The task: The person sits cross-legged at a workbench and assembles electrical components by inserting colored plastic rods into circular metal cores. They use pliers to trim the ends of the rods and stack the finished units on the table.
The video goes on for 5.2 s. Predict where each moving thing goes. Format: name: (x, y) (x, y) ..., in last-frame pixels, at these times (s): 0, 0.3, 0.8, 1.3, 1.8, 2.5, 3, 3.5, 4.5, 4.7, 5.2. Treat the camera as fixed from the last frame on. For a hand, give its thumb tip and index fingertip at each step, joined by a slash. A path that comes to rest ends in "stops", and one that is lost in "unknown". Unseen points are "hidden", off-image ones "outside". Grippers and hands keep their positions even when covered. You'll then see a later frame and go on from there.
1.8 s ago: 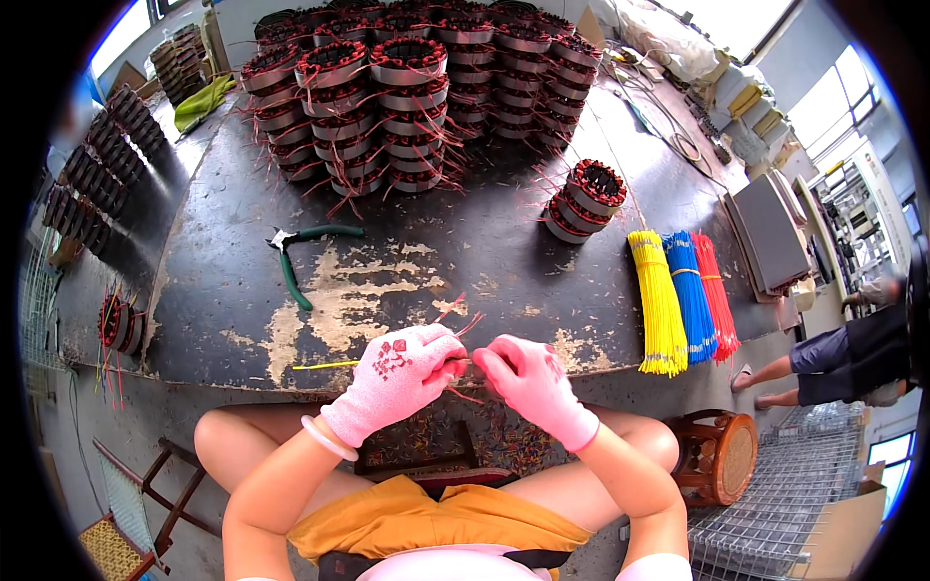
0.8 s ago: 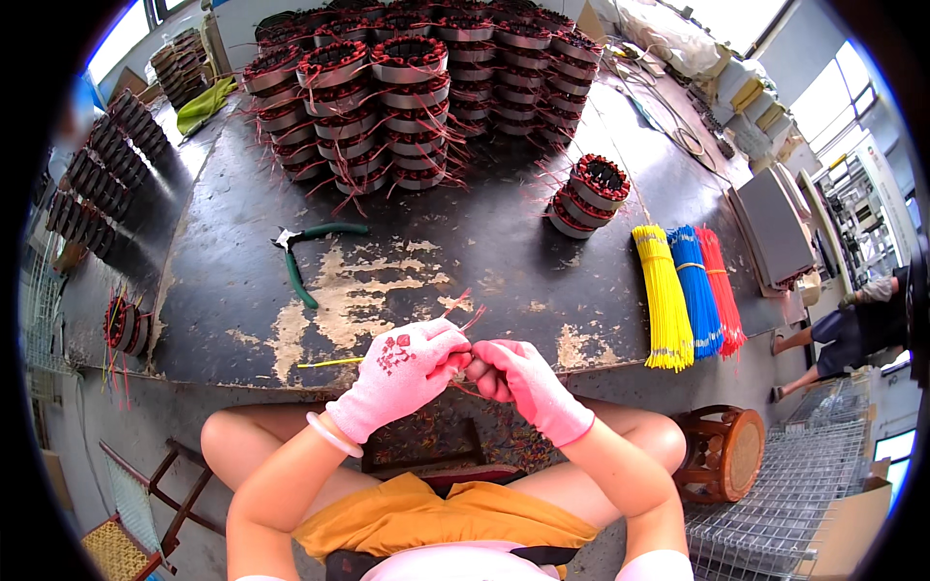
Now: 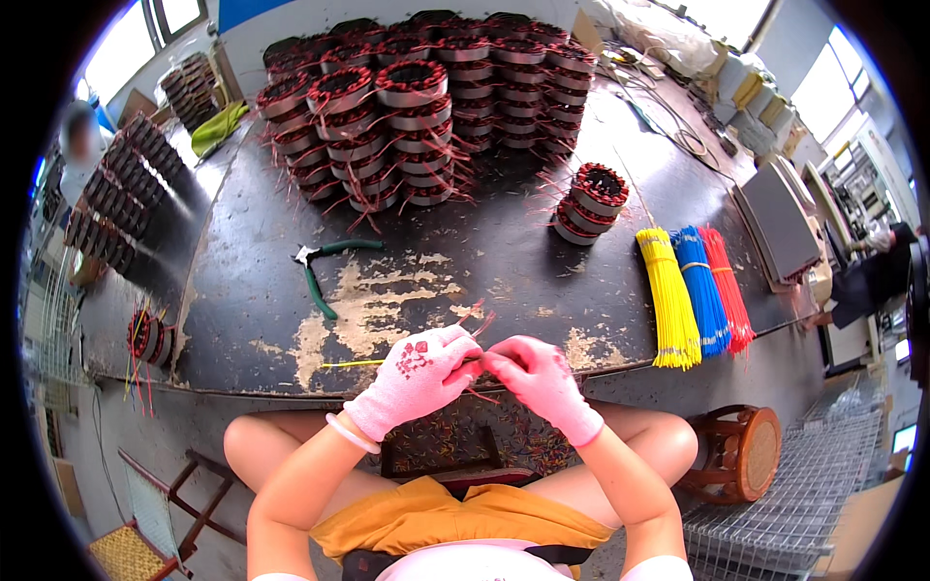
round metal stator core with red windings: (440, 373) (430, 372) (425, 374) (419, 374) (426, 374) (428, 372) (428, 374) (429, 372) (425, 362) stops
yellow lead wire: (381, 362) (396, 358) (421, 361) (420, 362) (422, 360) (421, 363) (418, 362) (420, 361) (392, 375) (376, 385) (378, 379)
blue lead wire: hidden hidden hidden hidden hidden hidden hidden hidden (433, 384) (407, 401) (391, 403)
left hand: (473, 370)/(471, 359) (436, 349)/(440, 329) (439, 342)/(444, 325) (433, 339)/(437, 322) (440, 342)/(443, 323) (441, 342)/(442, 323) (442, 342)/(444, 323) (442, 340)/(443, 323) (465, 395)/(473, 376) (459, 394)/(462, 372) (449, 398)/(444, 375)
right hand: (485, 358)/(492, 363) (472, 359)/(488, 372) (616, 335)/(614, 337) (712, 332)/(717, 338) (723, 324)/(725, 328) (710, 323)/(715, 327) (720, 317)/(723, 318) (726, 314)/(729, 316) (665, 485)/(609, 490) outside (374, 487)/(375, 473)

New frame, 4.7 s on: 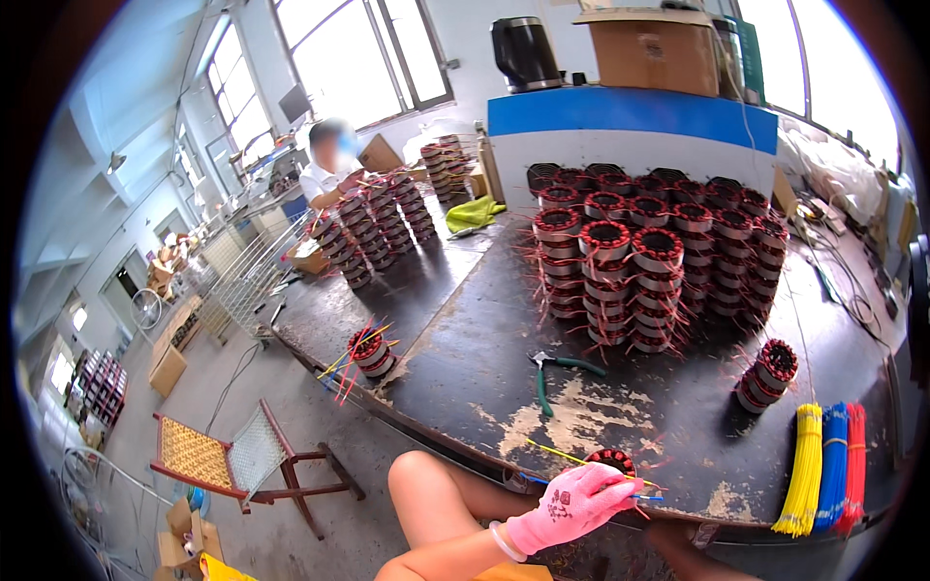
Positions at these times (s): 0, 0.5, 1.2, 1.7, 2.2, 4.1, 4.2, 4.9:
yellow lead wire: (587, 463) (593, 460) (582, 463) (564, 459) (597, 446) stops
blue lead wire: (589, 489) (577, 486) (578, 486) (579, 481) (565, 458) (568, 472) stops
left hand: (626, 500)/(641, 480) (617, 500)/(628, 477) (624, 500)/(635, 474) (623, 491)/(634, 464) (598, 454)/(613, 430) (639, 487)/(643, 476) stops

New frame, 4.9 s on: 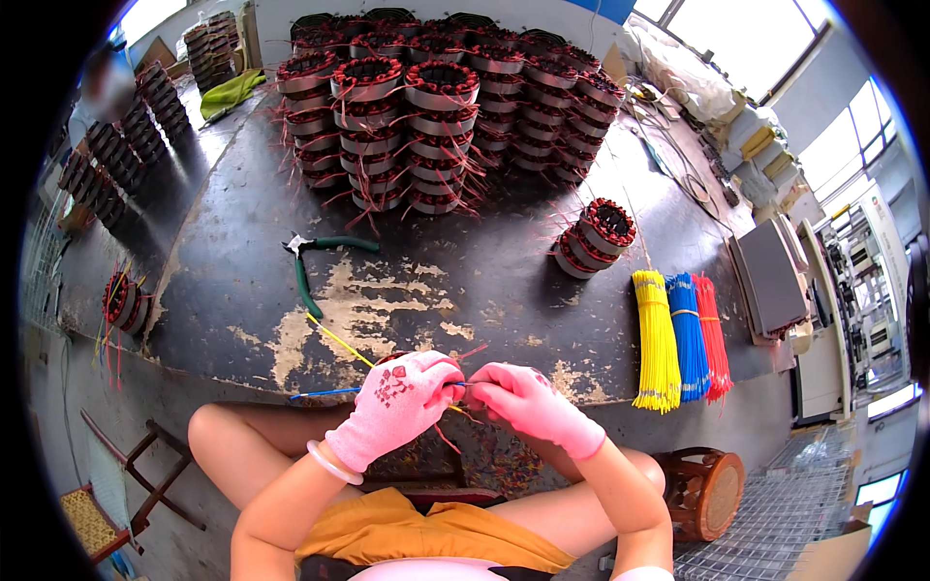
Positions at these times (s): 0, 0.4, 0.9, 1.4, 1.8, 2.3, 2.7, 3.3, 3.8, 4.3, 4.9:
right hand: (475, 391)/(470, 392) (468, 379)/(468, 378) (470, 388)/(464, 397) (467, 386)/(472, 389) (471, 393)/(471, 388) (485, 415)/(504, 405) (465, 391)/(464, 402) (475, 400)/(474, 389) (469, 381)/(463, 397) (469, 393)/(478, 385) (470, 396)/(460, 380)

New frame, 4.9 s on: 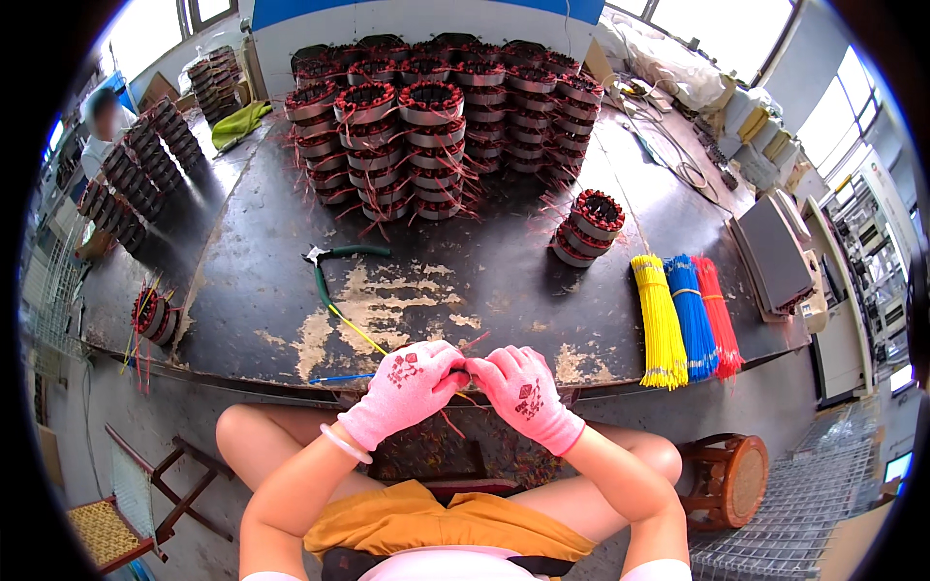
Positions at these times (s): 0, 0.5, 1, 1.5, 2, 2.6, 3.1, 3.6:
round metal stator core with red windings: (418, 370) (418, 377) (426, 379) (416, 381) (429, 363) (424, 381) (417, 395) (422, 383)
blue lead wire: (375, 376) (377, 375) (399, 377) (395, 373) (377, 363) stops
red lead wire: hidden hidden hidden (738, 373) (391, 369) (371, 388) (370, 379) (373, 366)
left hand: (457, 378)/(457, 367) (433, 359)/(443, 340) (420, 358)/(429, 341) (412, 358)/(422, 332) (466, 399)/(488, 387) (432, 346)/(439, 325) (449, 374)/(451, 362) (455, 361)/(456, 351)
right hand: (481, 382)/(470, 367) (478, 382)/(459, 368) (697, 359)/(705, 356) (733, 393)/(728, 388) (504, 415)/(518, 405) (452, 351)/(449, 348) (478, 368)/(477, 356) (478, 354)/(475, 344)

